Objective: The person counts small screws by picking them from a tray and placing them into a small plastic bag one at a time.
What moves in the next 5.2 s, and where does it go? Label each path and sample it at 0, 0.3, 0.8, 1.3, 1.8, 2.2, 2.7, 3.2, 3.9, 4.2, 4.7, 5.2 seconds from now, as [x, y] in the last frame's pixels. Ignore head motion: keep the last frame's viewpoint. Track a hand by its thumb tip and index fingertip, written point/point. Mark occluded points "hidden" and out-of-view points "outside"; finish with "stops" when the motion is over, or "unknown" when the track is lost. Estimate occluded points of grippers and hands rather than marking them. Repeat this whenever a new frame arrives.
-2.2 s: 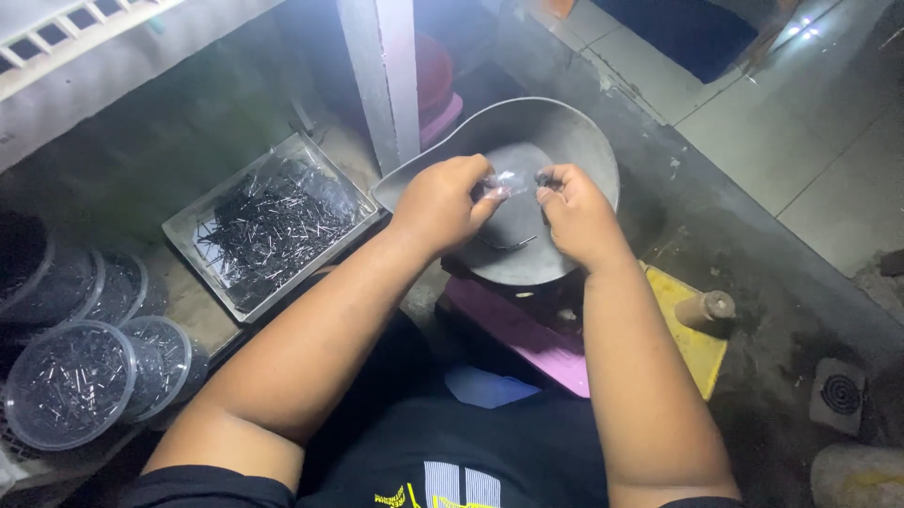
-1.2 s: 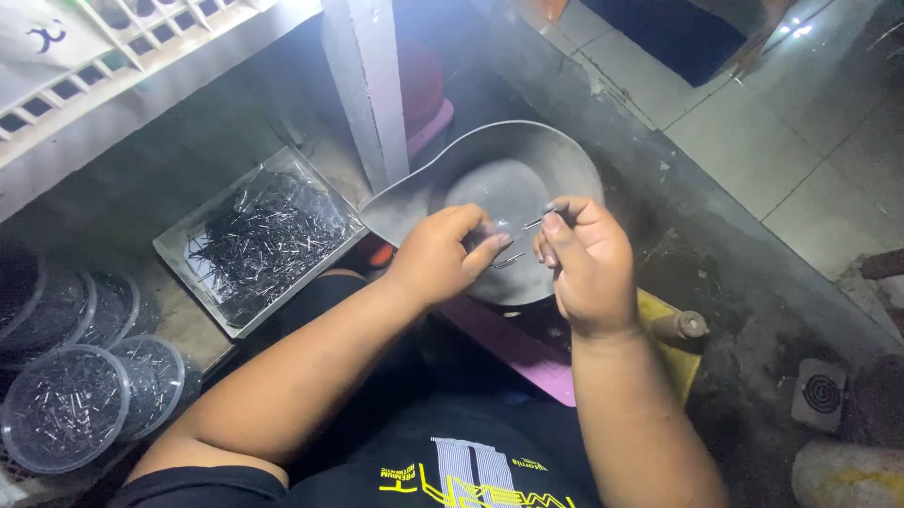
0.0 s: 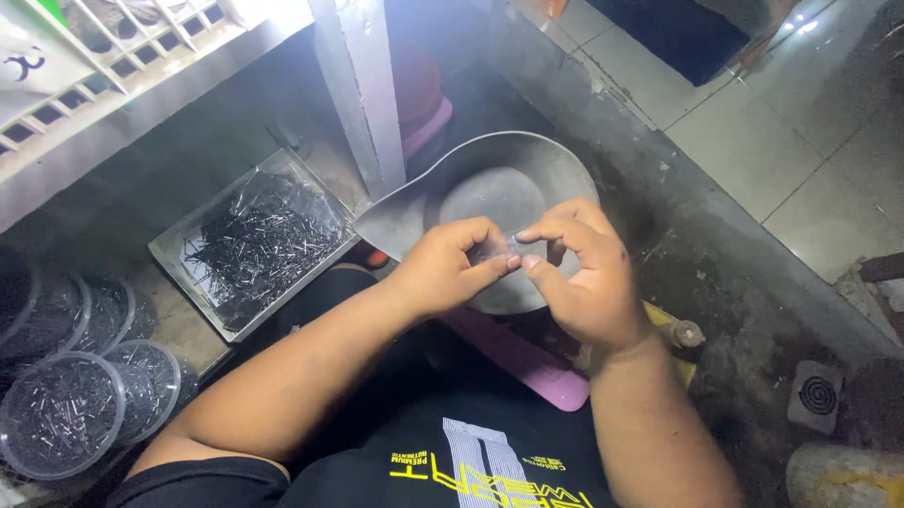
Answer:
small clear plastic bag: [503, 246] [500, 246] [495, 259] [487, 231] [460, 229] [460, 234] [465, 228] [460, 225] [463, 226] [463, 218] [473, 227] [474, 228]
left hand: [510, 264]/[502, 258] [494, 260]/[500, 233] [500, 283]/[506, 245] [444, 252]/[448, 223] [422, 251]/[424, 211] [422, 255]/[423, 219] [433, 262]/[428, 221] [432, 257]/[431, 224] [429, 256]/[433, 225] [427, 253]/[427, 221] [434, 256]/[436, 227] [444, 262]/[445, 231]
right hand: [526, 251]/[522, 235] [538, 235]/[534, 235] [523, 234]/[528, 239] [547, 214]/[548, 211] [505, 271]/[503, 263] [502, 274]/[505, 272] [510, 267]/[513, 273] [513, 267]/[514, 278] [508, 278]/[516, 283] [487, 258]/[497, 258] [531, 217]/[528, 192] [522, 201]/[532, 184]

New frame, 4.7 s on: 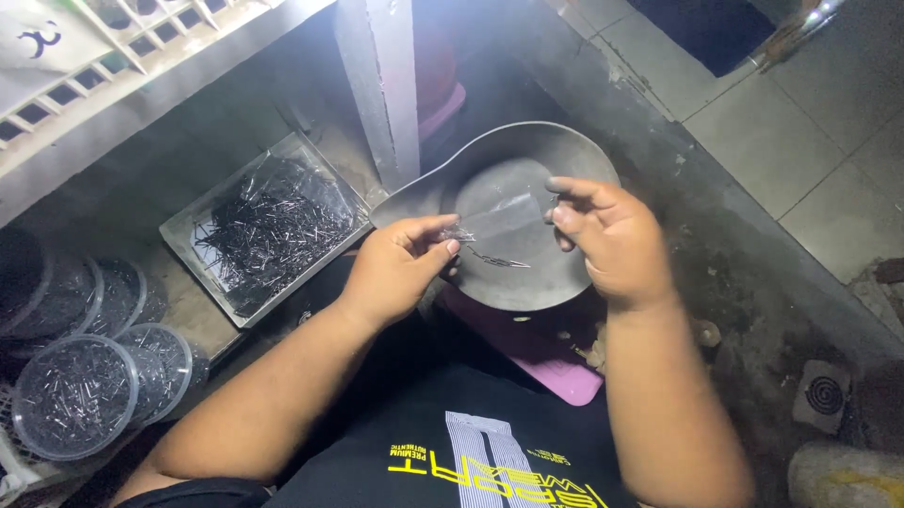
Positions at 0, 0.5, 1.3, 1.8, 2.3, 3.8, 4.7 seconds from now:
small clear plastic bag: [494, 219] [497, 221] [498, 220] [477, 223] [473, 221] [468, 226] [468, 229]
second pinch of small screws: [552, 214] [544, 201] [541, 195] hidden hidden hidden hidden
right hand: [555, 210]/[553, 184] [549, 193]/[560, 177] [542, 198]/[547, 186] [531, 216]/[526, 206] [521, 262]/[515, 262] [497, 261]/[493, 263] [497, 239]/[499, 229]

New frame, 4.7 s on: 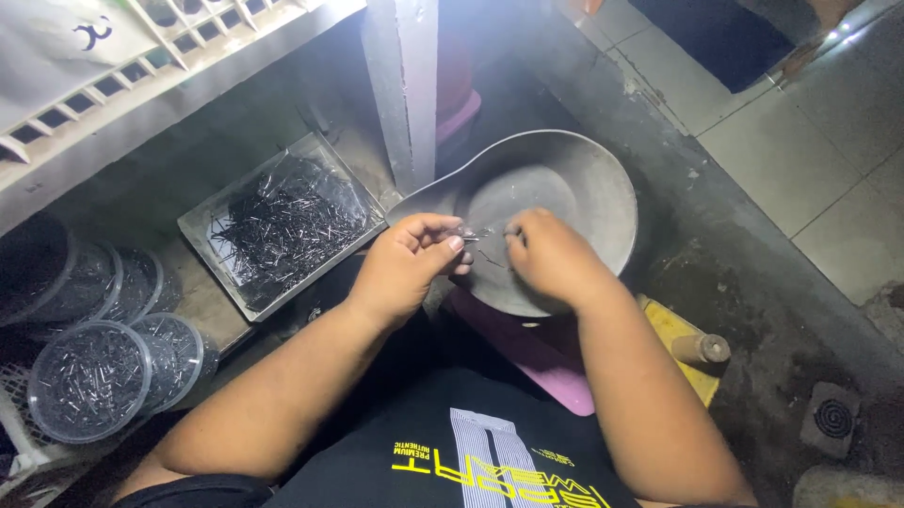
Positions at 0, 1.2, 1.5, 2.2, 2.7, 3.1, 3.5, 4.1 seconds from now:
small clear plastic bag: [483, 233] [506, 227] [489, 228] [490, 228] stops
bunch of small dark screws: [493, 261] [493, 261] [493, 261] [510, 266] [519, 269] [520, 275] [517, 280] hidden
left hand: [458, 243]/[458, 223] [475, 250]/[473, 228] [460, 242]/[460, 222] stops
right hand: [511, 244]/[513, 235] [555, 200]/[550, 188] [515, 232]/[512, 217] [495, 263]/[489, 250] [551, 265]/[534, 260] [525, 272]/[526, 267] [521, 277]/[526, 274] [523, 270]/[524, 278]

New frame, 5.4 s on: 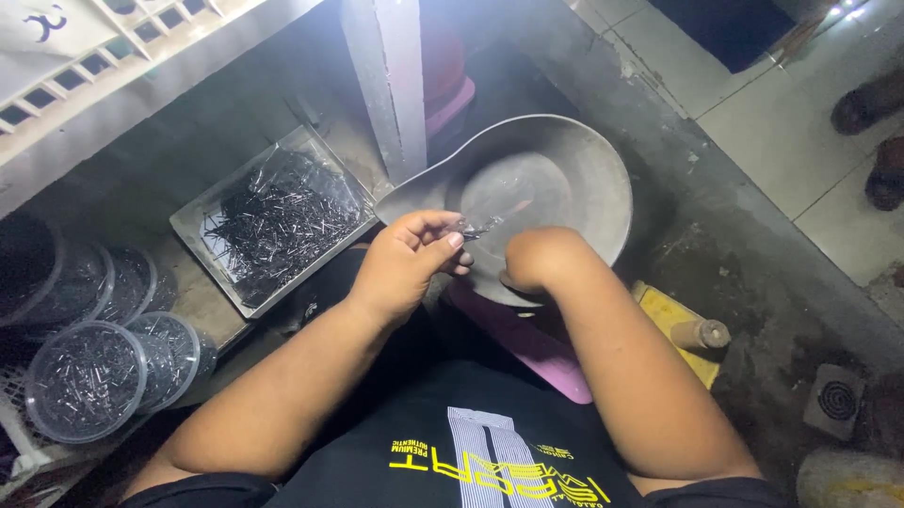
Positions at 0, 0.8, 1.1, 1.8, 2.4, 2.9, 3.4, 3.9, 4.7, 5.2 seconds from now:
bunch of small dark screws: hidden hidden hidden [551, 196] [557, 199] [552, 175] [500, 223] [483, 221] [478, 232] [483, 234]
right hand: [512, 272]/[522, 275] [502, 279]/[519, 277] [508, 283]/[524, 281] [551, 188]/[543, 191] [557, 178]/[554, 195] [556, 173]/[550, 191] [538, 183]/[535, 184] [517, 235]/[514, 226] [497, 259]/[505, 260] [533, 185]/[527, 183]

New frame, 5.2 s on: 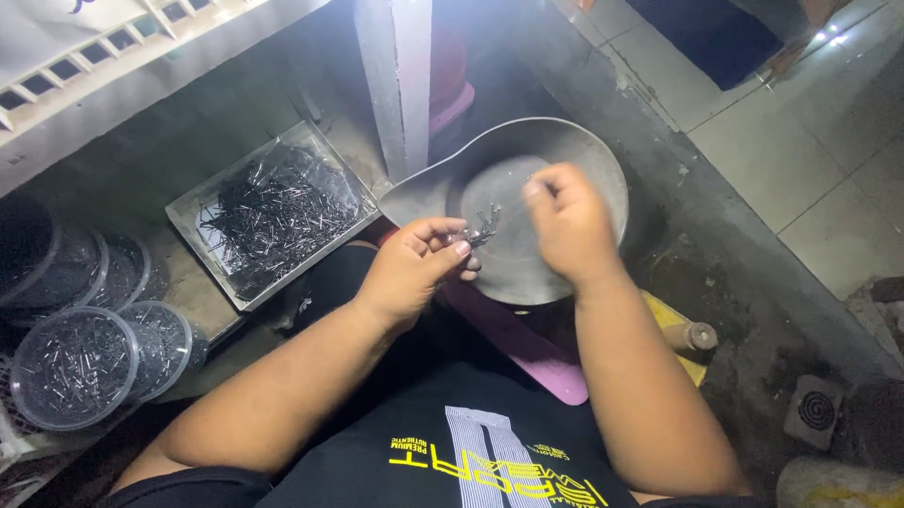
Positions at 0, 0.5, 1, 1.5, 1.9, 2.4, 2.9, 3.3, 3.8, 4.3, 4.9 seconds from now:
small clear plastic bag: [489, 224] [503, 226] [506, 230] [504, 238] [502, 239] [497, 255] [507, 250] [508, 246] [511, 249] [519, 248] [505, 240]
bunch of small dark screws: [484, 231] [496, 236] [499, 236] [493, 243] [495, 243] [489, 264] [501, 258] [500, 258] [500, 262] [517, 261] [490, 249]
left hand: [466, 248]/[465, 227] [478, 251]/[477, 232] [483, 253]/[483, 231] [493, 258]/[491, 240] [497, 268]/[494, 229] [504, 278]/[500, 258] [492, 273]/[489, 250] [487, 265]/[494, 253] [484, 266]/[482, 252] [506, 276]/[499, 249] [493, 258]/[496, 227]
right hand: [534, 186]/[528, 184] [559, 177]/[555, 180] [539, 205]/[537, 207] [532, 221]/[526, 226] [529, 224]/[524, 228] [528, 237]/[519, 239] [538, 237]/[532, 235] [545, 233]/[538, 235] [554, 230]/[551, 235] [542, 227]/[539, 229] [551, 226]/[553, 231]

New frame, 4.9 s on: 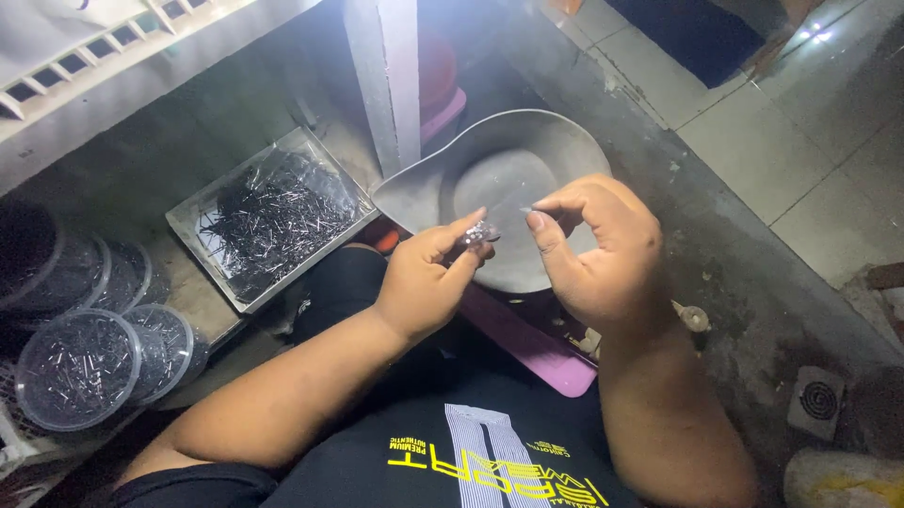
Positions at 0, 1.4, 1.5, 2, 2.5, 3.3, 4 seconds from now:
small clear plastic bag: [493, 224] [435, 275] [423, 281] [369, 316] [318, 344] [355, 276] [445, 231]
bunch of small dark screws: [479, 234] [430, 283] [416, 287] [362, 319] [314, 359] [362, 274] [445, 236]
left hand: [483, 245]/[486, 216] [425, 287]/[405, 282] [415, 289]/[388, 287] [359, 314]/[358, 296] [347, 359]/[338, 315] [341, 299]/[340, 280] [361, 295]/[364, 284]
right hand: [534, 205]/[536, 211] [455, 268]/[454, 270] [436, 281]/[433, 280] [378, 308]/[387, 308] [321, 358]/[322, 349] [367, 247]/[372, 250] [452, 211]/[450, 201]

